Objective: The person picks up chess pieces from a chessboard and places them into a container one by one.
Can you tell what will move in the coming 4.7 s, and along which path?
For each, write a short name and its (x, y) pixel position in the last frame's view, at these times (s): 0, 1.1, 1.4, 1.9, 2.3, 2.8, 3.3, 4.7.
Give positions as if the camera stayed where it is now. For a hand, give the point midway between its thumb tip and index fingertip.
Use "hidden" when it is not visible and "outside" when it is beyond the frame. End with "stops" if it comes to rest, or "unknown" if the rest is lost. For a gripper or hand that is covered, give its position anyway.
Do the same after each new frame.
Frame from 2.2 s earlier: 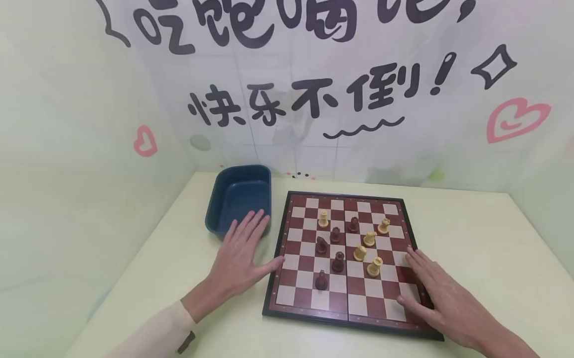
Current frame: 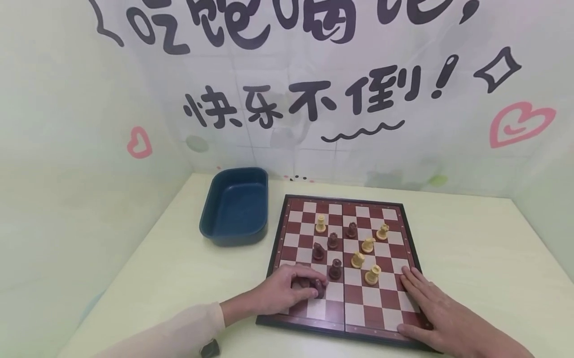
dark brown chess bishop: (318, 288) (320, 296) (319, 295) (310, 280) (304, 267) (282, 245) (275, 238) (254, 218)
left hand: (315, 287) (317, 295) (314, 292) (306, 275) (300, 263) (276, 241) (270, 232) (249, 215)

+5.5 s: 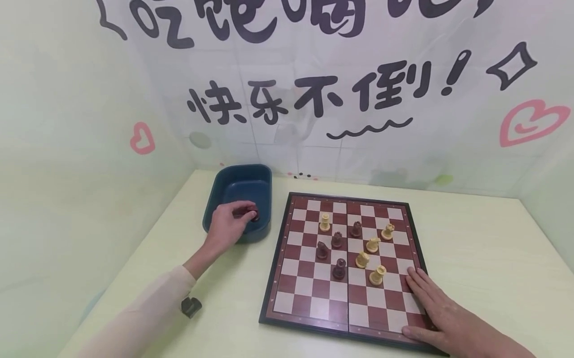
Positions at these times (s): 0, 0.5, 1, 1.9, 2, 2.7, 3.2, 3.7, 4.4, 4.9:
dark brown chess bishop: (254, 215) (249, 211) hidden hidden hidden hidden hidden (242, 230) stops
left hand: (247, 209) (243, 206) (240, 196) (258, 207) (258, 207) (273, 217) (283, 225) (292, 231) (302, 235) (312, 240)

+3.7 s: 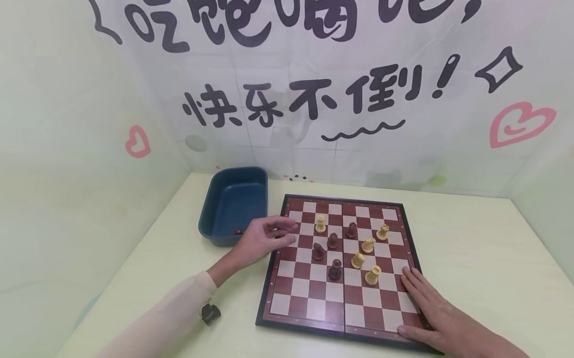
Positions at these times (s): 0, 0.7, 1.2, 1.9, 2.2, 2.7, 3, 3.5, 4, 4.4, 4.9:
dark brown chess knight: (318, 252) (318, 252) (318, 252) (318, 253) (318, 253) (318, 253) (318, 253) (315, 245) (307, 242) (301, 238) (294, 229)
left hand: (288, 232) (298, 236) (308, 241) (311, 249) (312, 249) (312, 250) (312, 249) (308, 240) (301, 238) (294, 233) (286, 225)

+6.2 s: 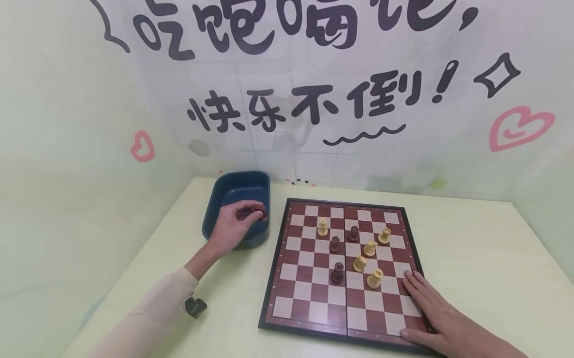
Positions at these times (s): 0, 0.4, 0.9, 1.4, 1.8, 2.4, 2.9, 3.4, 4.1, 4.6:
left hand: (255, 211) (250, 210) (248, 212) (248, 210) (252, 212) (270, 223) (278, 227) (290, 233) (312, 252) (320, 262)

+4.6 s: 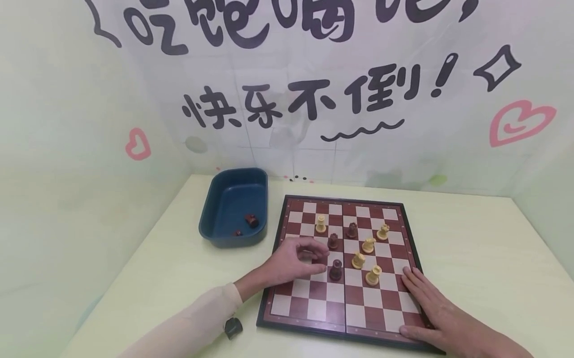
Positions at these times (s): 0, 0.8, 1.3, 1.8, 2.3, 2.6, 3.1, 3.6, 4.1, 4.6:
tall dark brown chess piece: (335, 271) (336, 269) (337, 270) (337, 271) (336, 270) (337, 270) (332, 260) (323, 252) (316, 243) (301, 234)
left hand: (319, 260) (331, 266) (334, 268) (334, 268) (335, 268) (334, 267) (328, 256) (319, 248) (311, 240) (297, 227)

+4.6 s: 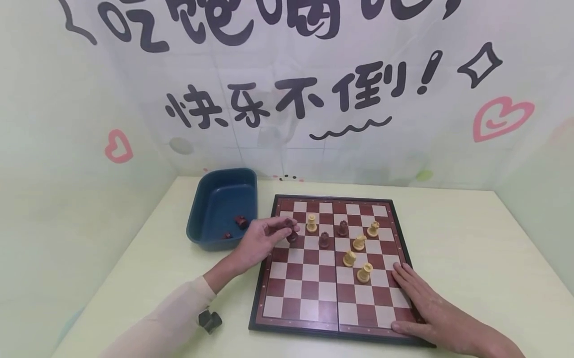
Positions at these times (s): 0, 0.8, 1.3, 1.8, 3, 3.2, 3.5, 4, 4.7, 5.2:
tall dark brown chess piece: (291, 234) (279, 221) (273, 219) (262, 217) (234, 210) (221, 223) stops
left hand: (287, 227) (272, 218) (266, 214) (256, 211) (226, 203) (219, 197) (223, 200) (236, 200) (258, 202) (273, 208)

